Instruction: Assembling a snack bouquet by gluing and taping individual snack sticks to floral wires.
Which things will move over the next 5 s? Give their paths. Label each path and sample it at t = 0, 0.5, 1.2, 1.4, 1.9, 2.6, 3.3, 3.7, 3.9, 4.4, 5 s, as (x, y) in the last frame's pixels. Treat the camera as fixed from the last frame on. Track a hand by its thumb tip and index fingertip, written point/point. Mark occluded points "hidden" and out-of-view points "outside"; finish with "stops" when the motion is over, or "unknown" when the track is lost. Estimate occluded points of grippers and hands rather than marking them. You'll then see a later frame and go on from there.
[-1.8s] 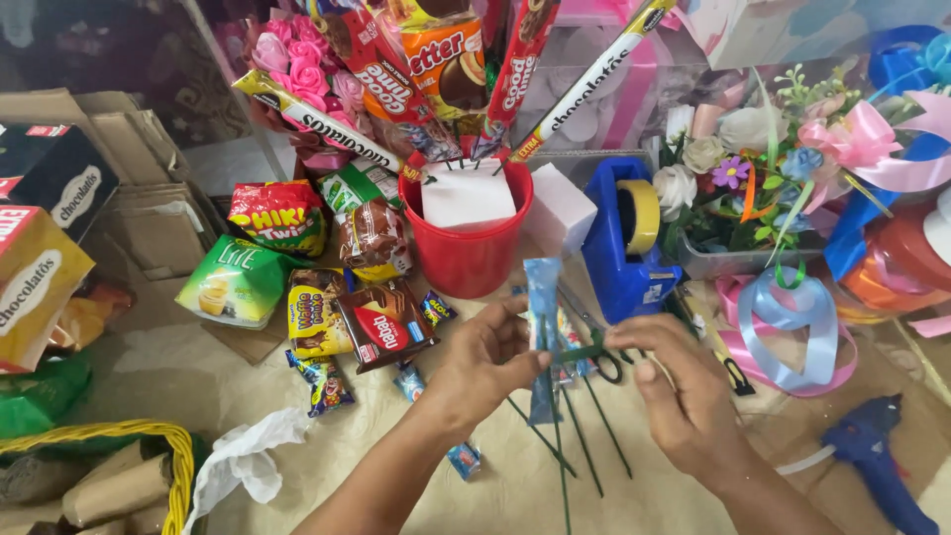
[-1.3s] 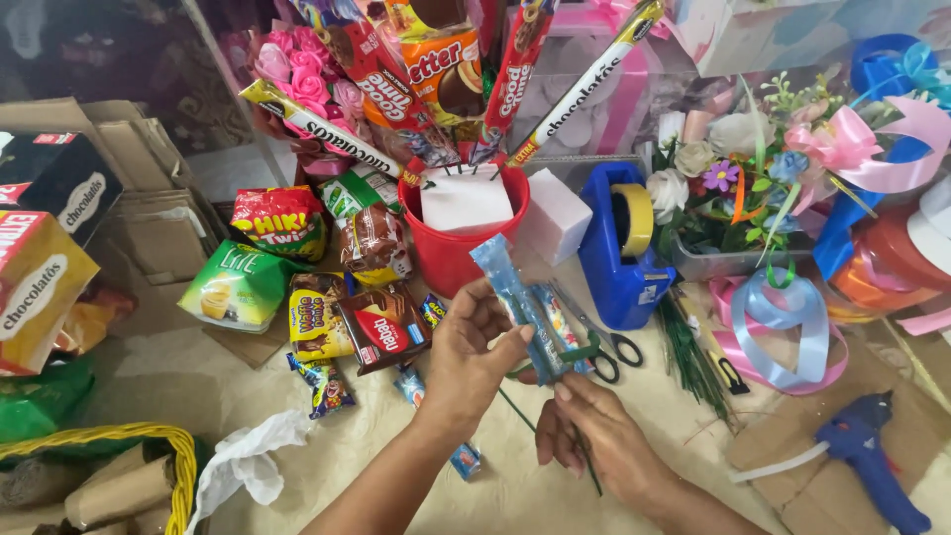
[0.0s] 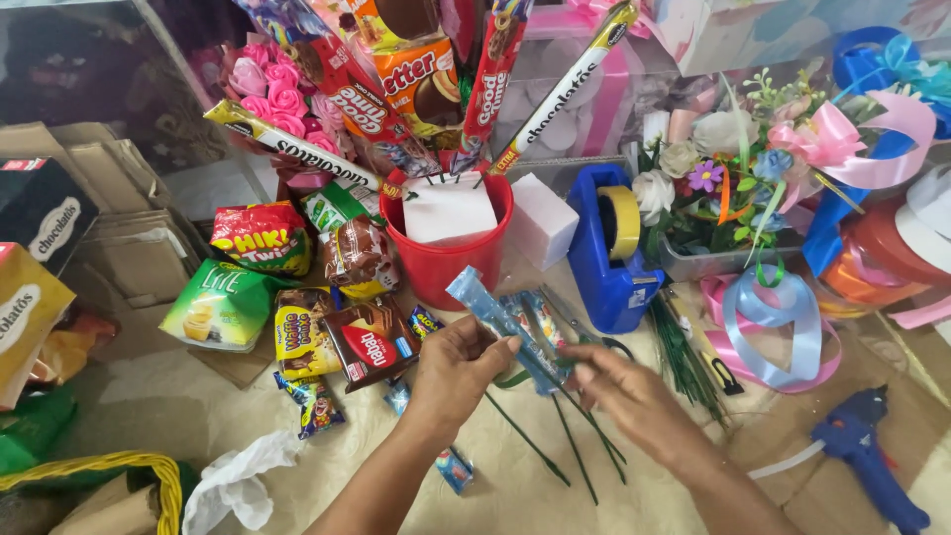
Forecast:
blue snack stick on green wire: (505, 328) (505, 327) (506, 331) (507, 332) (503, 330) (497, 323) (498, 320) (482, 312) (462, 301) stops
left hand: (517, 339)/(506, 348) (517, 339)/(507, 350) (519, 341)/(505, 354) (520, 342)/(506, 355) (514, 340)/(503, 355) (509, 334)/(495, 351) (505, 337)/(502, 332) (492, 320)/(488, 315) (474, 308)/(474, 297) (463, 302)/(458, 292) (464, 304)/(464, 302)
right hand: (576, 373)/(555, 354) (649, 261)/(650, 274) (659, 277)/(653, 301) (653, 289)/(654, 310) (642, 294)/(646, 313) (642, 297)/(647, 313) (642, 299)/(643, 311) (642, 315)/(628, 333) (586, 343)/(573, 351) (529, 340)/(515, 334) (523, 333)/(512, 325)

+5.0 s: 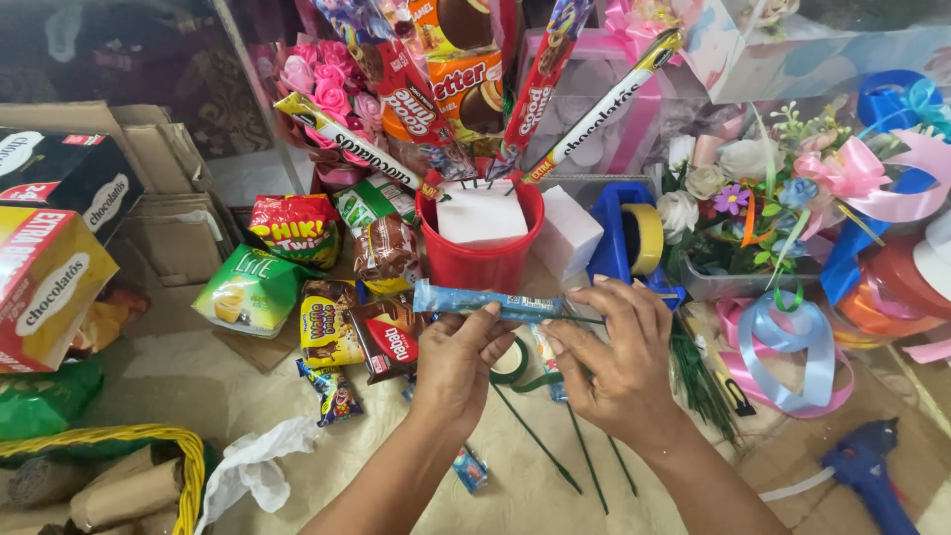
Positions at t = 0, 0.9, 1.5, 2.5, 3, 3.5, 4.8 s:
blue snack stick on green wire: (489, 303) (493, 309) (494, 315) (510, 325) (510, 320) (515, 322) (518, 327)
left hand: (495, 305)/(495, 304) (503, 305)/(504, 312) (508, 314)/(509, 311) (530, 333)/(530, 325) (530, 333)/(530, 313) (519, 323)/(515, 304) (527, 331)/(519, 307)
right hand: (557, 336)/(546, 327) (563, 325)/(543, 315) (566, 324)/(553, 300) (584, 319)/(568, 291) (557, 351)/(559, 333) (549, 373)/(543, 304) (677, 286)/(670, 305)

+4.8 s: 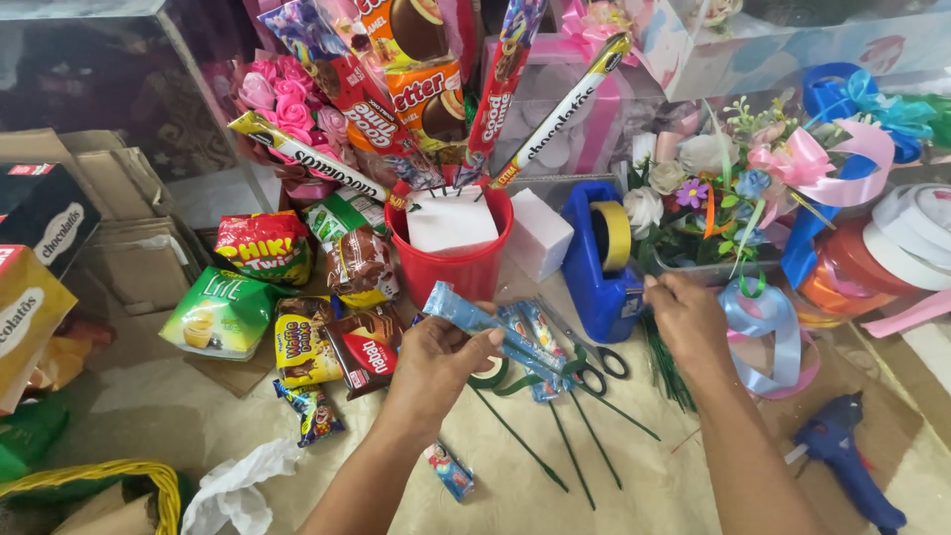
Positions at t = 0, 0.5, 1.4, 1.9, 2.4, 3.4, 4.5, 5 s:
blue snack stick on green wire: (495, 331) (496, 334) (499, 334) (493, 330) (502, 337) (502, 345) (510, 352) (510, 356)
left hand: (503, 335)/(494, 311) (505, 335)/(494, 315) (502, 335)/(501, 317) (495, 330)/(495, 313) (505, 331)/(494, 309) (512, 334)/(504, 301) (511, 335)/(510, 309) (511, 335)/(514, 311)
right hand: (649, 280)/(644, 298) (647, 301)/(643, 315) (636, 307)/(643, 327) (640, 317)/(647, 333) (552, 349)/(552, 368) (536, 363)/(535, 373) (552, 372)/(548, 381) (551, 375)/(543, 381)

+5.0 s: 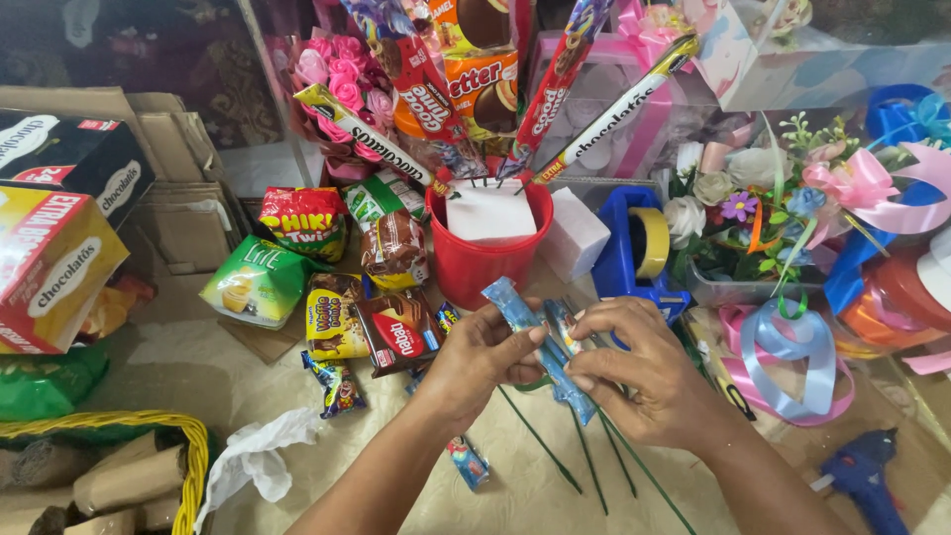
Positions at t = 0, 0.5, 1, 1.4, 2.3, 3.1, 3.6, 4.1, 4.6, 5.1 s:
blue snack stick on green wire: (539, 349) (539, 351) (539, 350) (541, 350) (533, 332) (517, 317) (542, 317) (533, 313) (565, 338) (565, 344)
left hand: (541, 329)/(545, 306) (544, 331)/(546, 308) (544, 331)/(544, 309) (550, 336)/(548, 311) (529, 315)/(539, 306) (521, 309)/(531, 300) (553, 337)/(542, 296) (546, 334)/(529, 307) (498, 362)/(485, 342) (462, 437)/(446, 430)
right hand: (582, 372)/(573, 377) (572, 371)/(562, 370) (572, 366)/(555, 356) (565, 369)/(574, 336) (551, 404)/(551, 359) (530, 398)/(530, 333) (575, 369)/(563, 365) (566, 373)/(552, 373) (590, 384)/(606, 374) (539, 420)/(539, 396)

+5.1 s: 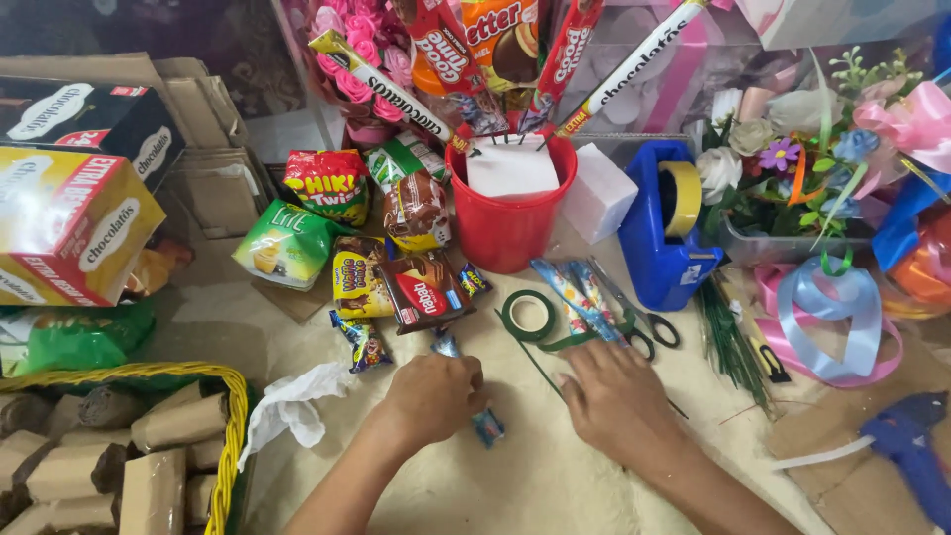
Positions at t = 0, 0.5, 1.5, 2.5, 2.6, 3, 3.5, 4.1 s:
blue snack stick: (475, 401) (477, 353) (543, 268) (545, 276) stops
green floral wire: (547, 377) (538, 366) (638, 353) (598, 376) (599, 374) (600, 369) (611, 366) (604, 360)
left hand: (485, 396)/(470, 390) (491, 360)/(471, 338) (550, 278)/(537, 250) (554, 294)/(550, 269) (557, 296)/(555, 271) (556, 297)/(554, 274) (569, 302)/(565, 276) (561, 302)/(559, 275)
right hand: (562, 379)/(562, 356) (567, 379)/(566, 390) (622, 317)/(615, 349) (689, 244)/(700, 250) (691, 242)/(701, 248) (703, 232)/(709, 248) (705, 267)/(703, 283) (696, 274)/(697, 298)

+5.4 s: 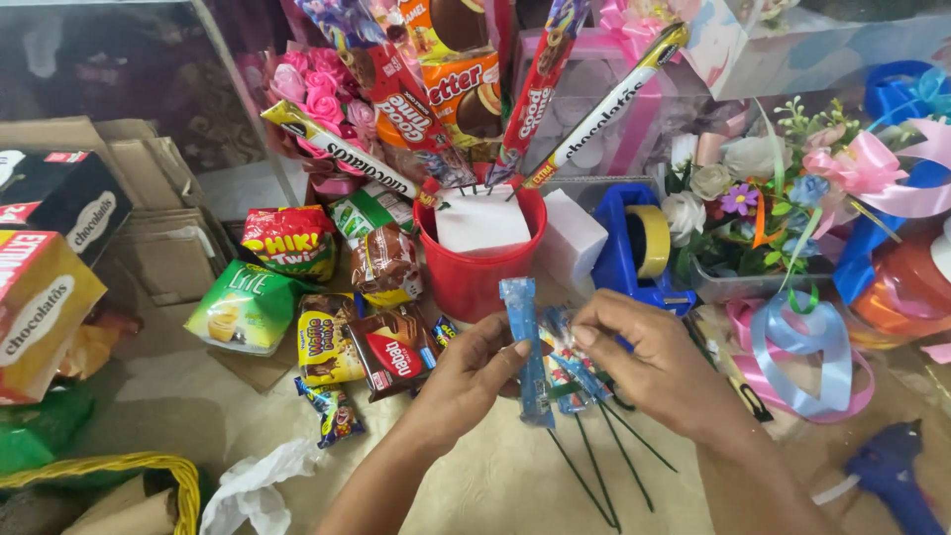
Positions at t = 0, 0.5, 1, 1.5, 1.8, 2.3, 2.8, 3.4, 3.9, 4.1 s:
blue snack stick: (528, 351) (526, 344) (528, 343) (534, 339) (519, 345) (506, 349) (502, 360) (525, 353) stops
left hand: (527, 342)/(545, 332) (528, 340)/(549, 317) (530, 339)/(552, 319) (527, 334)/(544, 307) (522, 330)/(520, 347) (514, 329)/(521, 327) (500, 323)/(505, 331) (531, 343)/(528, 331) stops
right hand: (575, 329)/(584, 355) (537, 337)/(552, 362) (536, 334)/(552, 363) (541, 333)/(569, 356) (536, 346)/(551, 360) (519, 350)/(541, 363) (631, 279)/(635, 286) (669, 283)/(672, 289) (674, 280)/(672, 289) (686, 285)/(684, 308)

